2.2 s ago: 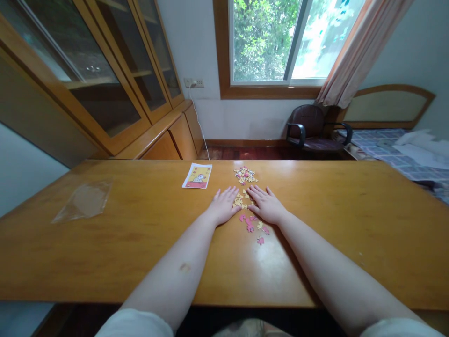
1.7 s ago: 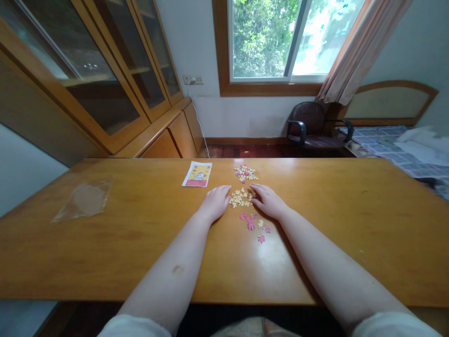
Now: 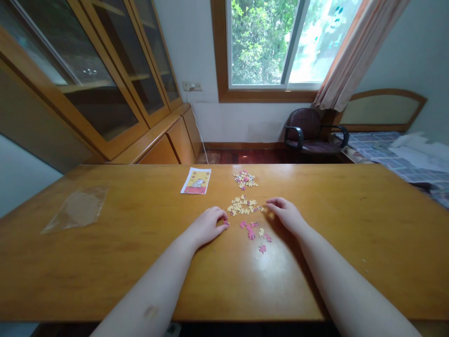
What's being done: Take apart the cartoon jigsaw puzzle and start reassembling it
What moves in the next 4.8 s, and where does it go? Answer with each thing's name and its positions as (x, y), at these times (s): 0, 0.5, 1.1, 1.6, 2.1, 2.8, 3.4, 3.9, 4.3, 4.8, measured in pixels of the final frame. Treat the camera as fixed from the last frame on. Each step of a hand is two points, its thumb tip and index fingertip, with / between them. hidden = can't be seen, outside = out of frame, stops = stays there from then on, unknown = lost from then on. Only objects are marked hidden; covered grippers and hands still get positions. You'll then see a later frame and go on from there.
pink patterned puzzle piece: (227, 223) (230, 229) hidden hidden hidden (249, 239) (236, 237) (240, 239) stops
pink puzzle piece: (262, 248) (262, 248) (262, 248) (262, 247) (262, 236) (255, 227) (252, 234) (251, 228) (247, 232) (246, 234)
left hand: (228, 225)/(227, 223) (237, 236)/(235, 233) (240, 233)/(244, 229) (241, 238)/(251, 237) (244, 249)/(253, 237) (245, 252)/(252, 242) (236, 239)/(232, 235) (239, 241)/(235, 239) (240, 242)/(238, 236) (241, 243)/(240, 239)
right hand: (269, 205)/(267, 204) (267, 230)/(261, 231) (257, 229)/(256, 230) (264, 255)/(262, 247) (260, 232)/(260, 232) (258, 225)/(257, 227) (254, 241)/(251, 240) (253, 229)/(252, 230) (250, 232)/(247, 231) (246, 234)/(244, 234)

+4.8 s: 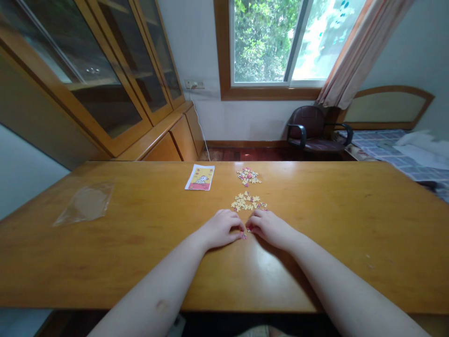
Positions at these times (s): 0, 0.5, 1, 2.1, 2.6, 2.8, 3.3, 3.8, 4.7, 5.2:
pink patterned puzzle piece: (243, 236) (244, 235) (244, 235) (239, 228) (237, 227) (234, 226) (234, 227) (234, 226) (238, 230) (238, 231)
pink puzzle piece with yellow edge: hidden hidden hidden hidden hidden hidden (265, 212) (266, 212) (269, 213) (255, 216)
pink puzzle piece: (249, 229) (246, 230) (246, 231) (264, 233) stops
left hand: (245, 237)/(244, 233) (244, 236)/(241, 230) (245, 236)/(238, 229) (240, 231)/(241, 228) (239, 231)/(241, 226) (237, 230)/(236, 225) (236, 230)/(233, 225) (238, 230)/(234, 225) (240, 228)/(237, 225) (243, 228)/(248, 217)
right hand: (250, 229)/(248, 229) (247, 232)/(245, 232) (249, 229)/(246, 226) (275, 212)/(274, 216) (280, 235)/(272, 236) (280, 235)/(275, 235) (279, 238)/(281, 234) (269, 212)/(268, 213) (272, 215)/(272, 215) (256, 217)/(258, 217)

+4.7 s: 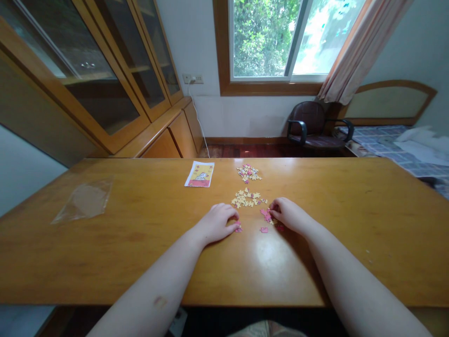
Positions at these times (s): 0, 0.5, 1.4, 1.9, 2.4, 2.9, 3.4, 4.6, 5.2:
pink puzzle piece with yellow edge: (269, 210) (255, 213) (238, 220) stops
left hand: (240, 225)/(237, 222) (243, 225)/(248, 213) (237, 220)/(238, 218) (236, 221)/(236, 218) (236, 222)/(236, 219) (234, 219)/(238, 220) (233, 219)/(239, 221) (239, 231)/(236, 219) (239, 226)/(236, 217)
right hand: (272, 212)/(272, 212) (256, 214)/(258, 214) (249, 237)/(242, 230) (245, 243)/(238, 230) (245, 242)/(238, 230) (245, 242)/(238, 230) (245, 242)/(238, 230) (265, 229)/(265, 229) (274, 213)/(273, 213)

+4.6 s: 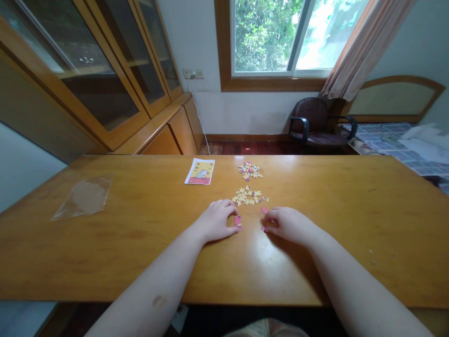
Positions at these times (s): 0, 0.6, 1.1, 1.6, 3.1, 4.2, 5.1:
left hand: (240, 230)/(237, 218) (239, 225)/(237, 215) (238, 220)/(239, 213) (270, 259)/(265, 250) (271, 254)/(265, 229) (272, 254)/(266, 229) (272, 251)/(266, 225)
right hand: (267, 228)/(266, 227) (276, 211)/(274, 212) (270, 219)/(268, 220) (270, 220)/(267, 217) (264, 221)/(265, 224) (266, 221)/(266, 223) (282, 220)/(282, 220)

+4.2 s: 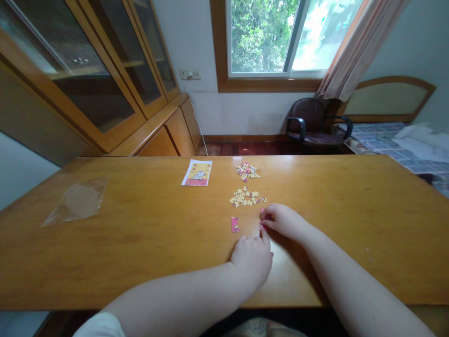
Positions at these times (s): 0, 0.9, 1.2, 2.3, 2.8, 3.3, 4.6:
right hand: (264, 221)/(264, 224) (279, 220)/(280, 220) (284, 229)/(281, 225) (280, 230)/(276, 228) (282, 232)/(278, 233) (270, 210)/(267, 212) (263, 217)/(257, 219)

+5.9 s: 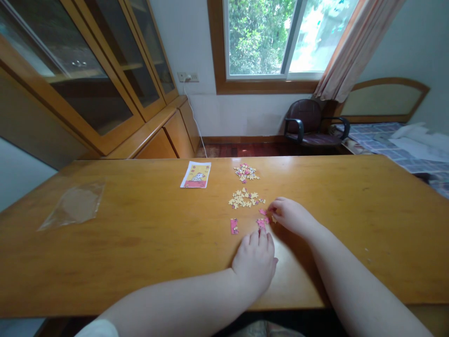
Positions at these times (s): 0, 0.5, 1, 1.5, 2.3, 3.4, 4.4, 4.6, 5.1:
yellow puzzle piece: (274, 218) (272, 217) (272, 217) (272, 216) (268, 204) stops
right hand: (273, 212)/(269, 214) (272, 218)/(270, 217) (274, 221)/(269, 221) (274, 222)/(270, 221) (272, 205)/(266, 204) (275, 227)/(271, 223) (248, 174)/(246, 170) (246, 174)/(245, 172) (246, 174)/(246, 174)

